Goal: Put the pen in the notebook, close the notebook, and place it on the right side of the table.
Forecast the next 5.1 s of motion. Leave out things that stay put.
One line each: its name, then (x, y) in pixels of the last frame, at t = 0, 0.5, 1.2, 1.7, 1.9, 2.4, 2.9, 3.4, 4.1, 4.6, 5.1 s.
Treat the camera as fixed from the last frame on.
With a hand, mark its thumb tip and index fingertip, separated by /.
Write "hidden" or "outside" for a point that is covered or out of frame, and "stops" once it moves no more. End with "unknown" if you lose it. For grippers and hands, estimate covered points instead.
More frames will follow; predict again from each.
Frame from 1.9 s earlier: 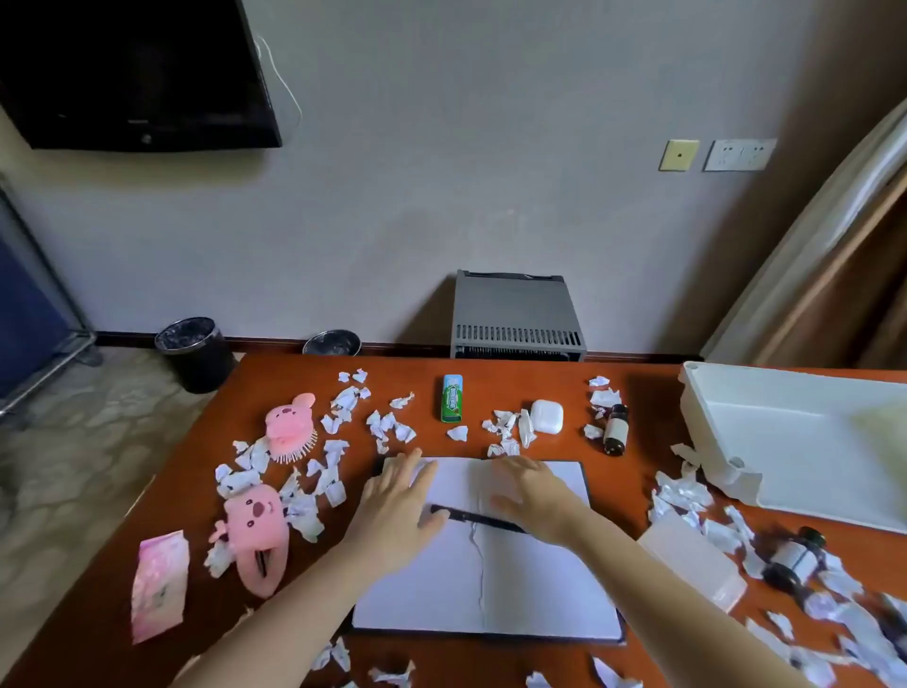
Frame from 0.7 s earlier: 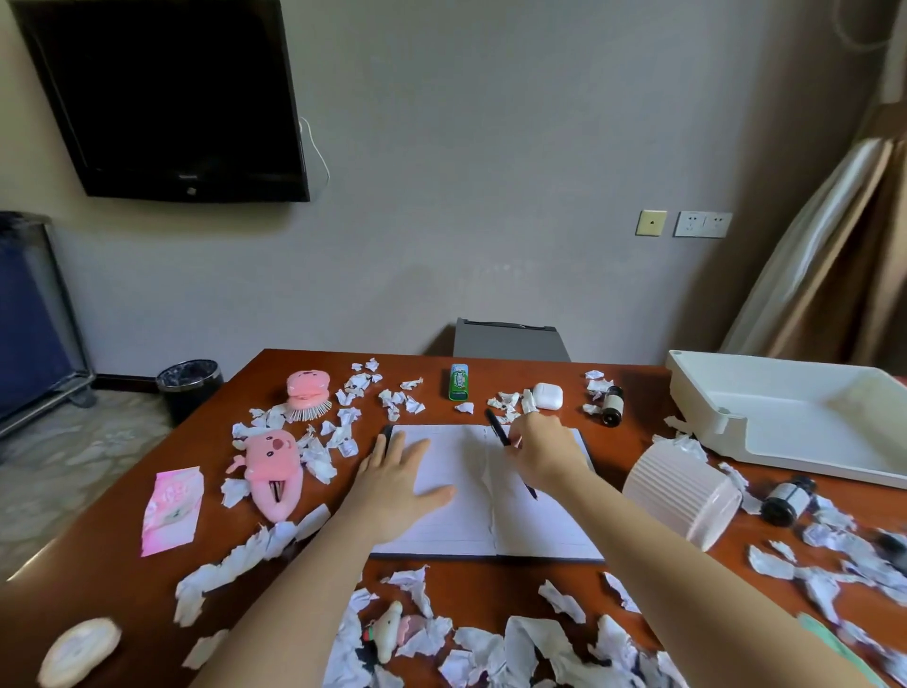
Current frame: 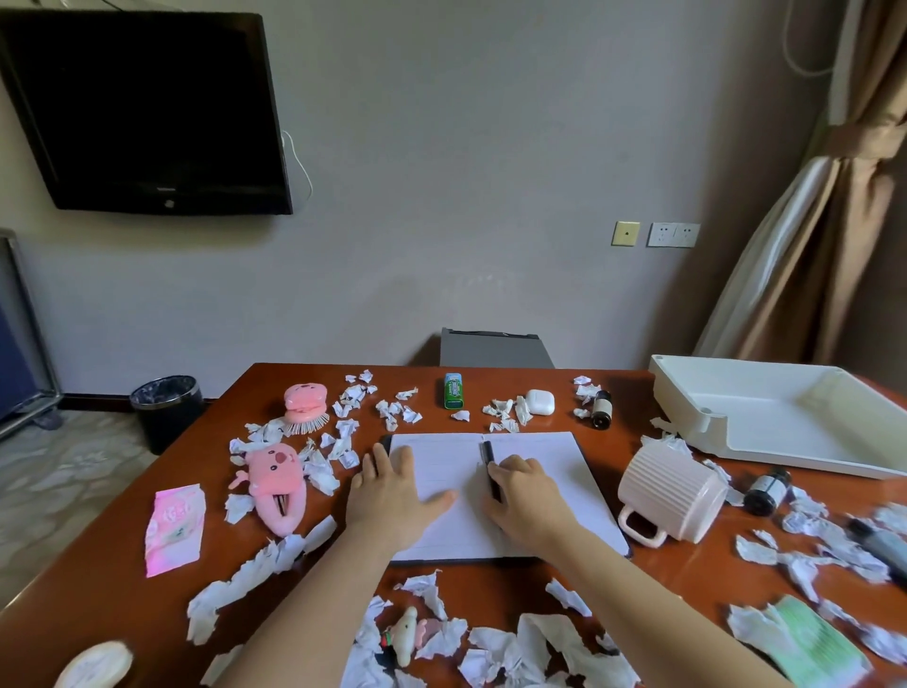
black pen: (493, 478) (492, 481) (444, 509) hidden hidden hidden hidden hidden hidden hidden hidden
black notebook: (492, 496) (489, 487) (478, 502) (485, 494) (485, 495) (480, 495) (496, 466) (703, 437) outside outside outside
left hand: (454, 486)/(403, 438) (424, 433)/(404, 396) (426, 410)/(442, 389) (485, 523)/(485, 475) (487, 526)/(487, 477) (475, 477)/(433, 436) (492, 452)/(457, 384) (682, 416)/(615, 306) outside outside outside
right hand: (484, 487)/(489, 474) (485, 494)/(486, 465) (477, 412)/(471, 412) (528, 509)/(521, 478) (497, 508)/(501, 460) (490, 522)/(497, 455) (511, 485)/(521, 432) (742, 447)/(756, 364) outside outside outside

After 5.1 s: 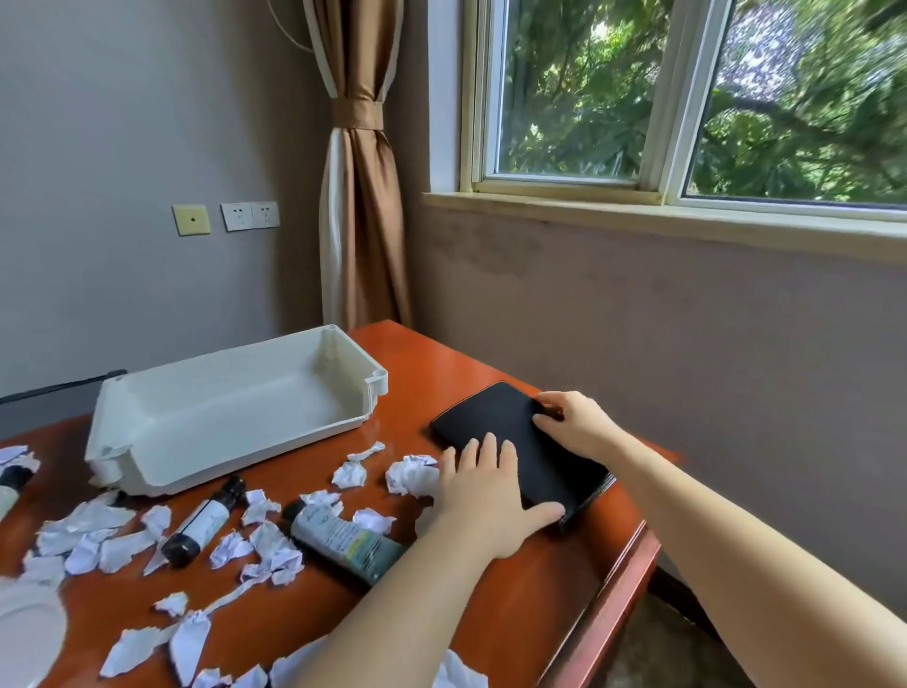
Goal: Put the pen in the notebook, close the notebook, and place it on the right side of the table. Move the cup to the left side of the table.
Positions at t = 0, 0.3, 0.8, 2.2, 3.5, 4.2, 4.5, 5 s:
black notebook: (522, 447) (513, 430) (475, 398) (473, 417) stops
pale pink ribbed mug: (21, 631) (21, 631) hidden outside outside outside outside outside
left hand: (557, 497)/(508, 430) (542, 471)/(495, 415) (504, 433)/(466, 389) outside outside outside outside outside
right hand: (536, 416)/(527, 401) (546, 439)/(541, 409) (508, 410)/(504, 387) outside outside outside outside outside

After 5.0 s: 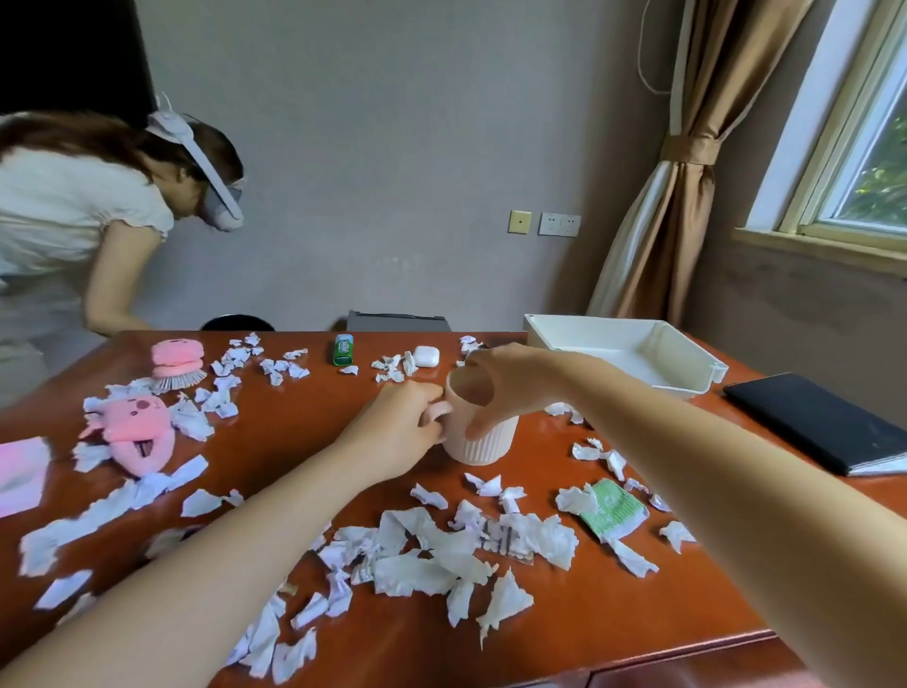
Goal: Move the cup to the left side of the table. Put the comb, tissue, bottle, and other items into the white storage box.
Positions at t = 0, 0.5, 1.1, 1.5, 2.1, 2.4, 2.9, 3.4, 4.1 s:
pale pink ribbed mug: (479, 417) (209, 391) outside outside outside stops
left hand: (444, 420)/(455, 409) (135, 403)/(128, 411) outside outside outside outside outside outside outside
right hand: (459, 431)/(455, 365) (169, 412)/(195, 360) outside outside (9, 441)/outside (23, 424)/(12, 346) (113, 460)/(121, 452) (124, 432)/(108, 392) (105, 456)/(92, 408)

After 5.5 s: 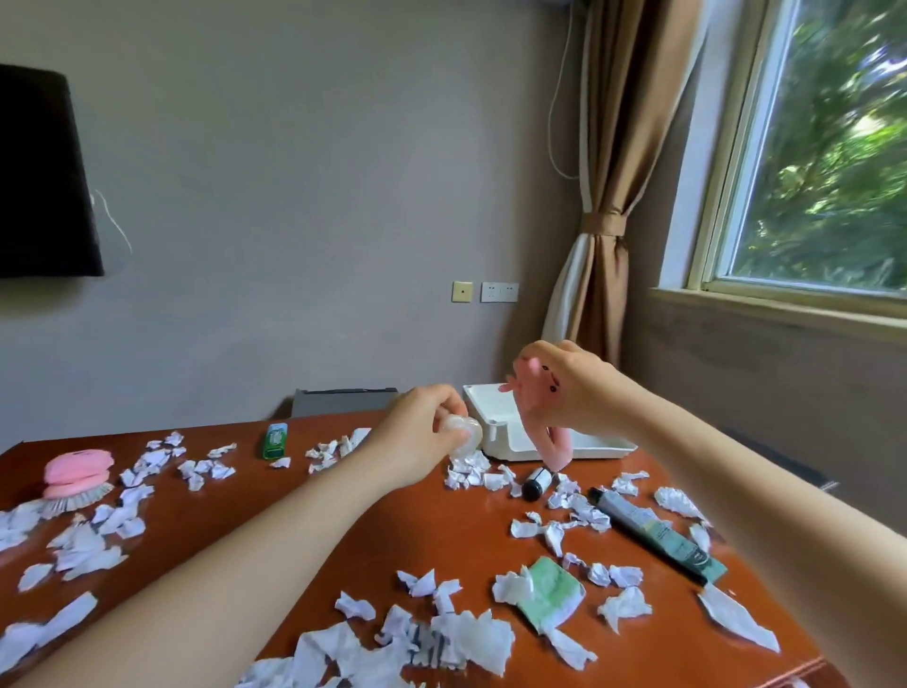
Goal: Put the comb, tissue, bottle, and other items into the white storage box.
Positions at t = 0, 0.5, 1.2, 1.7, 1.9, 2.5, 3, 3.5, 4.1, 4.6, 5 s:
small white round case: (462, 434) (508, 389) hidden hidden hidden hidden hidden hidden hidden hidden hidden
pink cartoon comb: (539, 410) (546, 395) (524, 428) stops
green tissue pack: (547, 593) (547, 593) (547, 593) (547, 593) (547, 593) (547, 593) (553, 582) (541, 555) (522, 522) (519, 463) (516, 405)
dark green cream tube: (659, 533) (659, 533) (659, 533) (659, 533) (659, 533) (659, 533) (659, 533) (638, 516) (625, 510) (629, 417) (612, 390)
left hand: (467, 425)/(467, 416) (511, 382)/(518, 375) (510, 439)/(508, 434) (506, 423)/(509, 429) (512, 402)/(512, 413) (597, 488)/(590, 477) (555, 609)/(534, 533) (531, 574)/(526, 532) (511, 524)/(508, 523) (516, 455)/(517, 440) (507, 393)/(507, 395)
right hand: (520, 414)/(511, 353) (541, 382)/(533, 359) (516, 425)/(516, 406) (515, 419)/(518, 405) (529, 411)/(528, 395) (623, 462)/(605, 454) (658, 549)/(652, 509) (646, 535)/(646, 500) (633, 526)/(638, 505) (632, 440)/(632, 396) (605, 397)/(608, 356)

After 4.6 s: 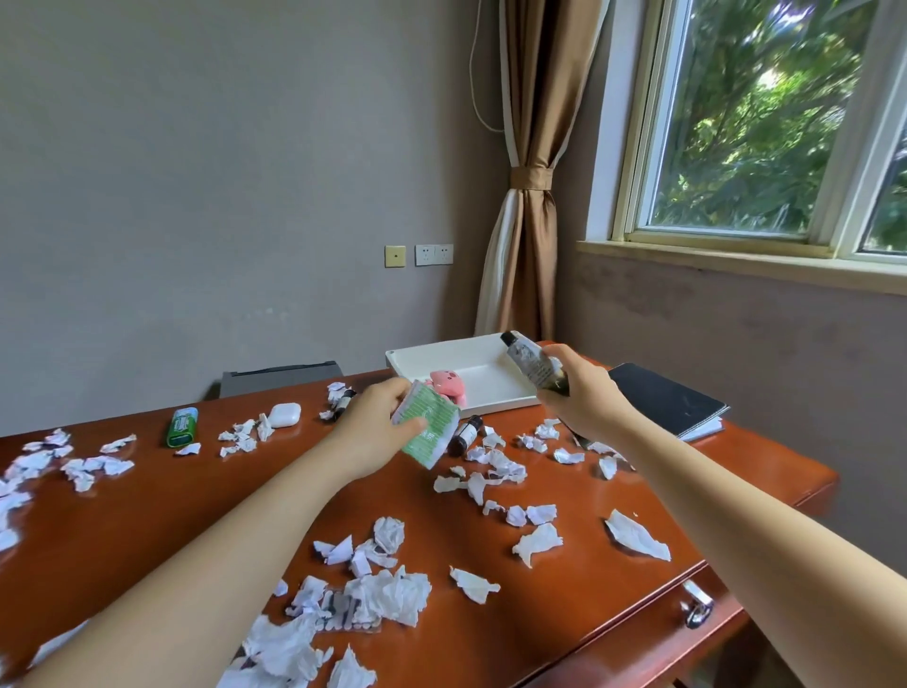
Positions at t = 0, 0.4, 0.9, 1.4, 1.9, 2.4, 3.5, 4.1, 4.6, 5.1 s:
green tissue pack: (427, 423) (425, 364) (419, 347) (420, 379) (420, 388) (416, 380) stops
dark green cream tube: (539, 366) (523, 343) (493, 349) (477, 373) (470, 386) stops
small dark bottle with cream label: (343, 401) (343, 401) (343, 401) (343, 401) (343, 401) (343, 401) (343, 401) (343, 401) (353, 405) (348, 437)
left hand: (423, 415)/(425, 400) (417, 353)/(415, 355) (401, 332)/(409, 328) (399, 360)/(412, 358) (405, 372)/(411, 371) (418, 353)/(421, 362) (357, 450)/(352, 431) (355, 399)/(336, 382) (358, 396)/(344, 391) (372, 427)/(356, 426)
right hand: (540, 388)/(540, 345) (516, 349)/(518, 308) (488, 345)/(488, 324) (478, 372)/(477, 353) (469, 384)/(467, 385) (475, 360)/(466, 360) (481, 440)/(453, 413) (455, 445)/(443, 425) (470, 439)/(458, 427) (452, 406)/(450, 398)

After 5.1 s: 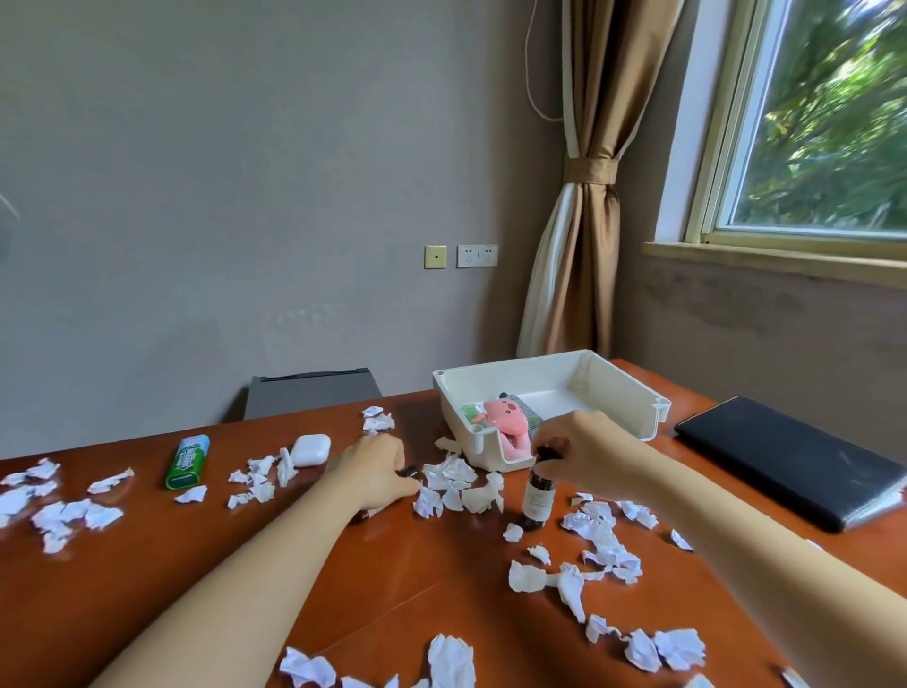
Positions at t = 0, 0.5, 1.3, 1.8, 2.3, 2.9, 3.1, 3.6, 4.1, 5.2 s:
small dark bottle with white label: (540, 491) (567, 427) (562, 375) (544, 383) stops
small dark bottle with cream label: (388, 487) (429, 491) (538, 372) (527, 382) stops
green mint container with blue cap: (187, 461) (187, 461) (187, 461) (187, 461) (187, 461) (187, 461) (187, 461) (187, 461) (187, 461) (166, 503)
white earbuds case: (310, 450) (310, 450) (310, 450) (310, 450) (310, 450) (310, 450) (310, 450) (310, 450) (310, 450) (318, 482)
left hand: (419, 477)/(399, 476) (459, 460)/(462, 453) (529, 353)/(540, 345) (523, 366)/(527, 361) (520, 354)/(516, 350) (442, 366)/(434, 372) (369, 413)/(363, 413) (198, 565)/(166, 508) (194, 495)/(155, 455) (149, 511)/(154, 491)
right hand: (532, 461)/(525, 447) (561, 391)/(557, 374) (564, 353)/(560, 354) (546, 364)/(539, 363) (554, 344)/(543, 345) (481, 368)/(473, 367) (420, 415)/(410, 416) (292, 524)/(292, 493) (282, 482)/(295, 439) (313, 476)/(309, 451)

